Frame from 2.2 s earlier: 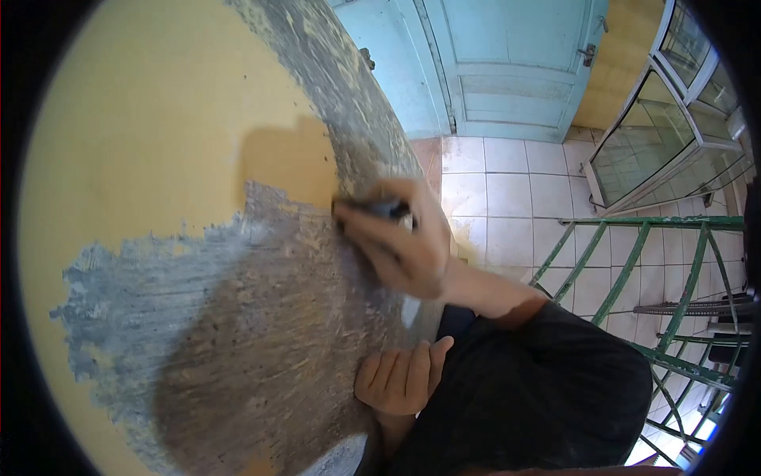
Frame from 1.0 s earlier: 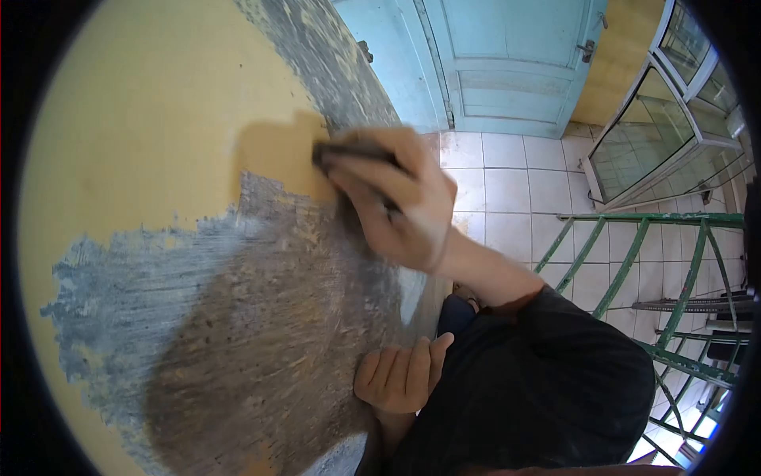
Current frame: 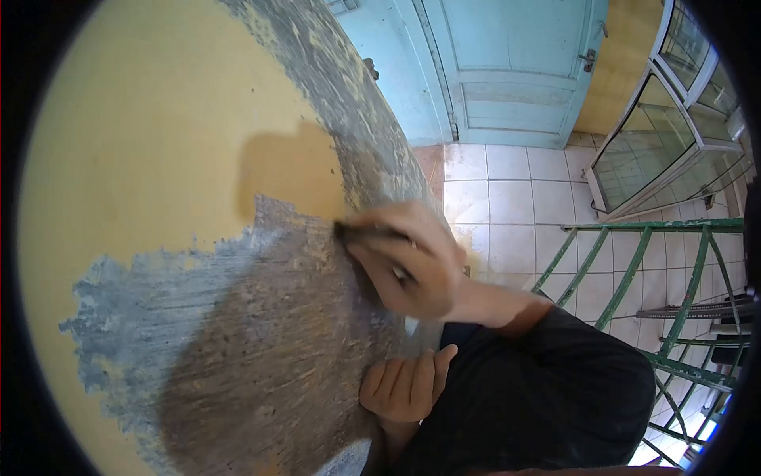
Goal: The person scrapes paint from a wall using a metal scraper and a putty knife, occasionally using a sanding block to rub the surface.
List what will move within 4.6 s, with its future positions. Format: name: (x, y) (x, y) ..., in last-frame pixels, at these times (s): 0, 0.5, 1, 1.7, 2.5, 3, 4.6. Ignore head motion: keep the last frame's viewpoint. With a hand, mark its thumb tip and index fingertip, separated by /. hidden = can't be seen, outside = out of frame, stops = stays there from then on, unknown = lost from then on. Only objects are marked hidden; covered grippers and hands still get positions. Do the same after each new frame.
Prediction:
dark grey sanding pad: (375, 238) (368, 152) (366, 185) (355, 132) (359, 141) (362, 173) (372, 258)
left hand: (445, 340)/(423, 356) (445, 341)/(424, 360) (445, 343)/(423, 362) (442, 346)/(423, 366) (440, 345)/(423, 367) (438, 347)/(425, 367) (372, 465)/(372, 454)
right hand: (344, 246)/(354, 242) (344, 170)/(349, 164) (343, 194)/(342, 187) (326, 95)/(337, 98) (341, 145)/(338, 133) (345, 167)/(355, 178) (354, 224)/(352, 219)

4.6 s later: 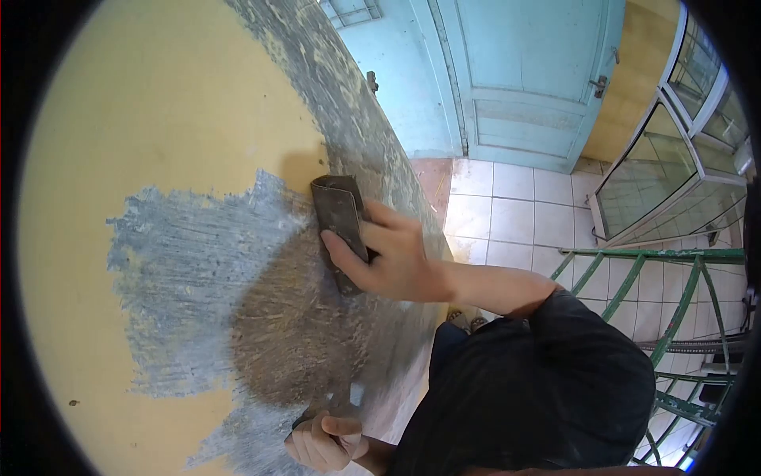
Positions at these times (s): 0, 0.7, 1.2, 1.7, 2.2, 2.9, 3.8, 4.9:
dark grey sanding pad: (341, 232) (340, 218) (339, 207) (340, 117) (344, 128) (341, 100) (342, 154) (340, 85)
right hand: (329, 202)/(331, 200) (328, 190)/(335, 189) (323, 193)/(341, 195) (324, 127)/(330, 130) (330, 124)/(334, 128) (326, 112)/(327, 105) (326, 141)/(330, 135) (320, 91)/(333, 99)

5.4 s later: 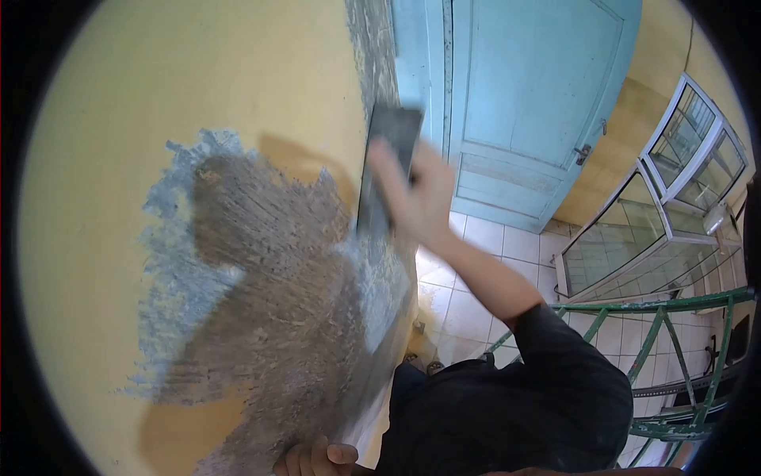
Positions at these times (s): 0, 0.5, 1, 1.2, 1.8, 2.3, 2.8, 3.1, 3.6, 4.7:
dark grey sanding pad: (388, 169) (373, 235) (384, 159) (382, 195) (392, 142) (402, 99) (389, 165) (397, 109) (395, 117) (386, 141)
right hand: (377, 151)/(377, 153) (362, 212)/(364, 196) (371, 147)/(375, 148) (368, 182)/(370, 173) (382, 127)/(384, 135) (389, 93)/(396, 117) (375, 160)/(375, 161) (386, 111)/(391, 131) (380, 120)/(382, 132) (373, 148)/(376, 146)

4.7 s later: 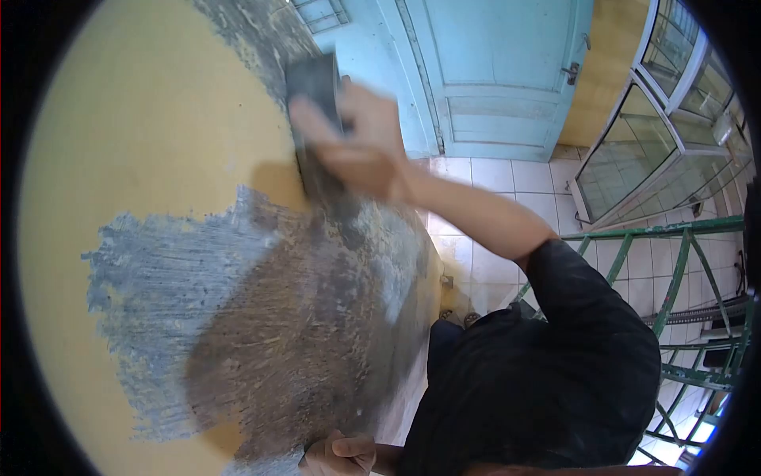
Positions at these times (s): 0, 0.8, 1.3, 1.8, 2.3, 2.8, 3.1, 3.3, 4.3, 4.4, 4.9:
dark grey sanding pad: (316, 123) (316, 155) (323, 76) (321, 112) (313, 191) (407, 147) (438, 246) (441, 289) (467, 310) (472, 318) (465, 313)
small hand scraper: hidden hidden hidden hidden hidden (317, 443) (321, 440) (347, 388) (411, 339) stops
left hand: (333, 447)/(344, 446) (332, 450)/(338, 446) (330, 445)/(337, 442) (332, 447)/(339, 440) (331, 450)/(341, 445) (325, 437)/(340, 436) (327, 435)/(340, 434) (386, 373)/(375, 379) (439, 331)/(406, 303) (441, 336)/(420, 307) (442, 331)/(429, 308)
right hand: (301, 137)/(310, 131) (301, 154)/(305, 139) (308, 77)/(321, 93) (308, 104)/(319, 116) (294, 165)/(306, 166) (407, 131)/(396, 148) (457, 220)/(429, 230) (459, 274)/(430, 276) (530, 280)/(451, 312) (542, 290)/(459, 321) (470, 312)/(472, 320)

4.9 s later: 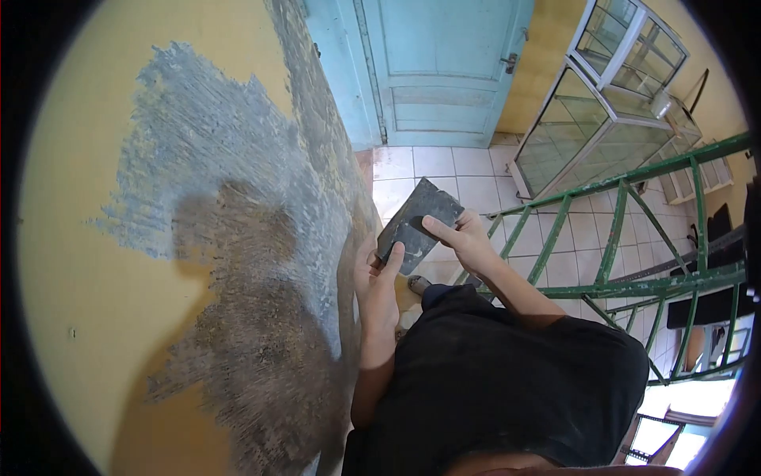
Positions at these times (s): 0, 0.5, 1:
dark grey sanding pad: (419, 226) (404, 190) (361, 171)
small hand scraper: (375, 261) (385, 235) (367, 211)
left hand: (399, 245)/(385, 232) (403, 215)/(382, 206) (382, 195)/(359, 192)
right hand: (424, 220)/(426, 231) (405, 169)/(402, 166) (381, 171)/(370, 145)

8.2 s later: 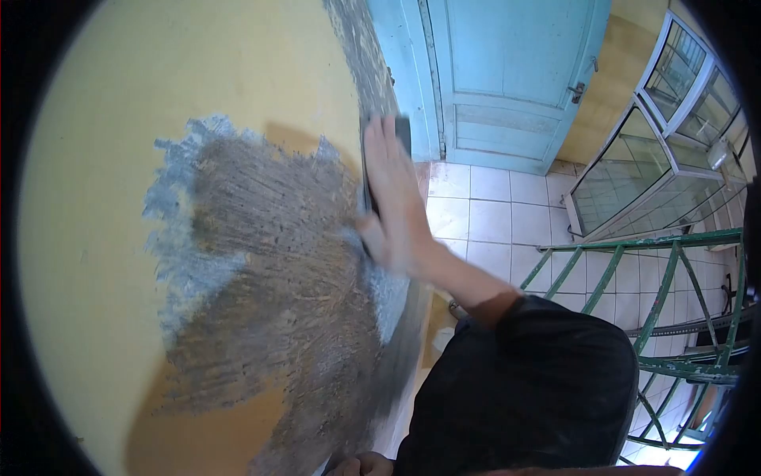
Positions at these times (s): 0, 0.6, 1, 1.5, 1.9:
dark grey sanding pad: (383, 178) (384, 144) (386, 129) (390, 189) (388, 183)
right hand: (358, 221)/(380, 134) (336, 196)/(373, 105) (340, 183)/(373, 101) (351, 244)/(380, 146) (336, 246)/(379, 141)

